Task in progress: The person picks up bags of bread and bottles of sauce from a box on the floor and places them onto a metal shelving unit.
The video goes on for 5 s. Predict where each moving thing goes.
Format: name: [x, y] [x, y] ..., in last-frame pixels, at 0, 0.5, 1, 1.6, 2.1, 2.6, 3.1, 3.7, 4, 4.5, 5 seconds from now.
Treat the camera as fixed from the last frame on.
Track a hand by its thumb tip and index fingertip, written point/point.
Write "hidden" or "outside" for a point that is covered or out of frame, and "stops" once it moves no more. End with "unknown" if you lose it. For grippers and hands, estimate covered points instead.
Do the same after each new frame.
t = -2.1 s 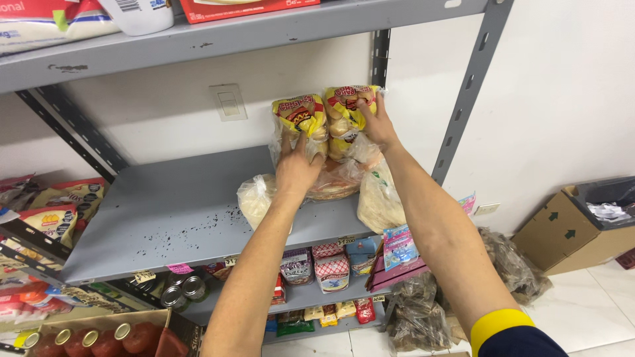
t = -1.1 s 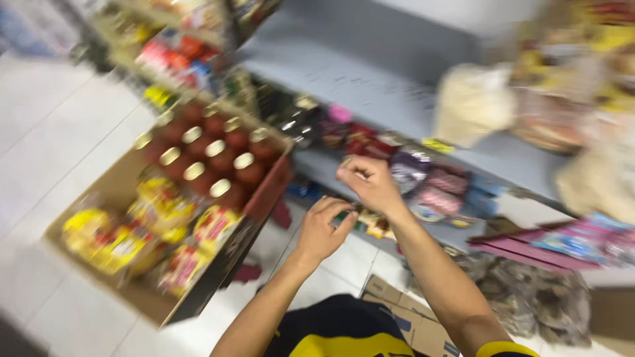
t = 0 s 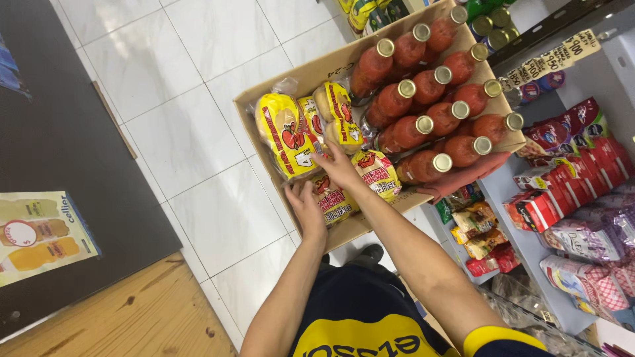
yellow hamburger bun bag: [286, 136] [296, 134] [318, 152] [379, 174] [443, 210] [578, 246] outside outside outside outside outside
left hand: [314, 176]/[287, 180] [293, 162]/[290, 167] [303, 177]/[304, 159] [339, 181]/[329, 163] [392, 194]/[388, 185] [518, 225]/[483, 175] outside outside outside outside outside
right hand: [308, 153]/[323, 140] [311, 161]/[316, 143] [358, 149]/[342, 146] [422, 155]/[422, 148] [472, 190]/[460, 189] [564, 259]/[562, 234] outside outside outside outside outside

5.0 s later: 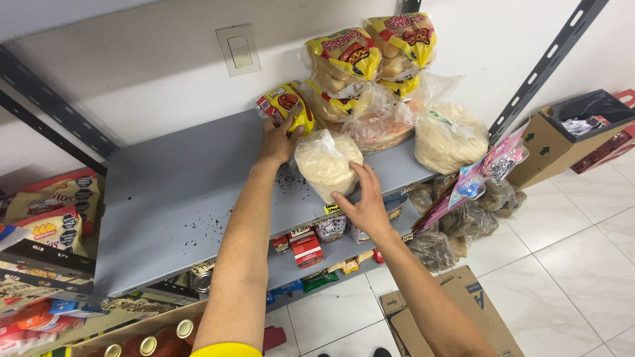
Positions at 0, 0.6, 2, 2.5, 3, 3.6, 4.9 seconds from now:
left hand: [303, 126]/[292, 112] [283, 149]/[268, 141] outside outside outside outside [142, 266]/[89, 265]
right hand: [332, 196]/[350, 162] [335, 208]/[364, 168] outside outside outside outside/[87, 350] [32, 278]/[73, 197]

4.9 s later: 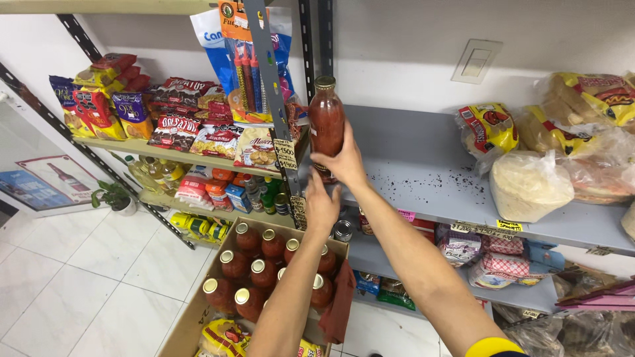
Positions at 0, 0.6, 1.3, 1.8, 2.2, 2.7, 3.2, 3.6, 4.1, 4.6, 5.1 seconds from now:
glass bottle of tomato sauce: [326, 124] [330, 91] [324, 144] stops
glass bottle of tomato sauce: [250, 303] [250, 303] [250, 303] [250, 303] [250, 303] [267, 318] [268, 321] [260, 316] [296, 245] [339, 148] [329, 125]
left hand: [337, 185]/[308, 165] [346, 194]/[328, 179] [320, 221]/[316, 204] [311, 311]/[305, 290] [322, 315]/[304, 295] [297, 336]/[286, 340] [295, 327]/[264, 324] [301, 323]/[254, 311] [332, 270]/[284, 247] [352, 199]/[316, 177] [339, 174]/[310, 154]
right hand: [305, 150]/[339, 115] [317, 129]/[342, 109] [335, 158]/[355, 139] [313, 300]/[318, 268] [312, 314]/[312, 275] [275, 334]/[268, 296] [269, 325]/[271, 301] [264, 306]/[270, 282] [294, 281]/[307, 205] [324, 180]/[354, 131] [314, 157]/[345, 115]

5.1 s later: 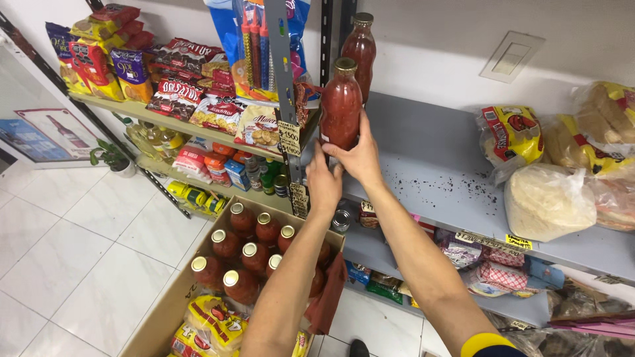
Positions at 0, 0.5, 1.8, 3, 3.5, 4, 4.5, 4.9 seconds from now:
glass bottle of tomato sauce: [340, 111] [348, 93] [354, 72] [370, 38] stops
glass bottle of tomato sauce: hidden hidden hidden [312, 244] [311, 221] [336, 172] [348, 135] [354, 115]
left hand: [343, 163]/[315, 138] [344, 164]/[327, 143] [349, 171]/[334, 150] [304, 249]/[304, 241] [315, 247]/[299, 221] [349, 214]/[309, 178] [360, 180]/[321, 144] [362, 167]/[327, 132]
right hand: [319, 143]/[359, 101] [327, 128]/[363, 101] [336, 113]/[369, 87] [305, 246]/[311, 230] [306, 212]/[311, 197] [329, 140]/[339, 133] [338, 100]/[348, 91] [334, 137]/[374, 94]

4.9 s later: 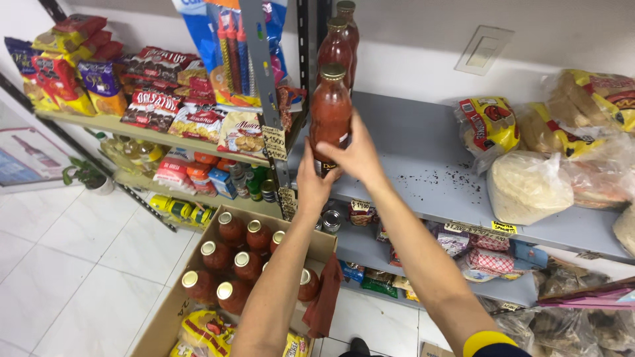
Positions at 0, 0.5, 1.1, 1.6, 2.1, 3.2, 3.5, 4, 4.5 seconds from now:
glass bottle of tomato sauce: [330, 117] [336, 98] [336, 95] [336, 97] [314, 131] stops
glass bottle of tomato sauce: [279, 242] hidden hidden hidden [282, 247] [284, 254] [287, 241] [312, 186] [331, 136]
left hand: [343, 168]/[306, 136] [338, 151]/[310, 123] [338, 148]/[311, 119] [337, 166]/[314, 145] [288, 267]/[283, 251] [275, 247]/[274, 250] [277, 249]/[276, 239] [327, 236]/[280, 205] [348, 186]/[305, 150]
right hand: [313, 140]/[349, 95] [319, 134]/[352, 101] [320, 129]/[354, 97] [325, 146]/[357, 114] [288, 238]/[284, 219] [282, 270]/[276, 238] [283, 261]/[280, 224] [299, 207]/[326, 152] [321, 150]/[355, 99]

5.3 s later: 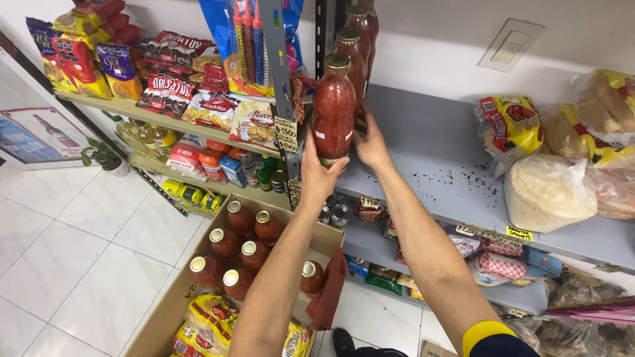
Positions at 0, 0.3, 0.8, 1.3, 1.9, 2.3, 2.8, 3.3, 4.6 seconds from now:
glass bottle of tomato sauce: [333, 109] [331, 109] [331, 106] [333, 105] [336, 104] [341, 106] [341, 108] [342, 107] [351, 115]
left hand: [350, 157]/[309, 122] [348, 155]/[306, 119] [347, 153]/[305, 116] [348, 152]/[308, 115] [349, 148]/[312, 112] [353, 151]/[313, 112] [354, 154]/[328, 119] [351, 150]/[322, 118] [252, 231]/[253, 227]
right hand: [347, 129]/[359, 97] [346, 129]/[357, 100] [346, 128]/[357, 100] [346, 124]/[356, 98] [349, 121]/[359, 94] [380, 87]/[380, 82] [369, 79]/[369, 74] [369, 90]/[370, 85] [262, 252]/[262, 215]

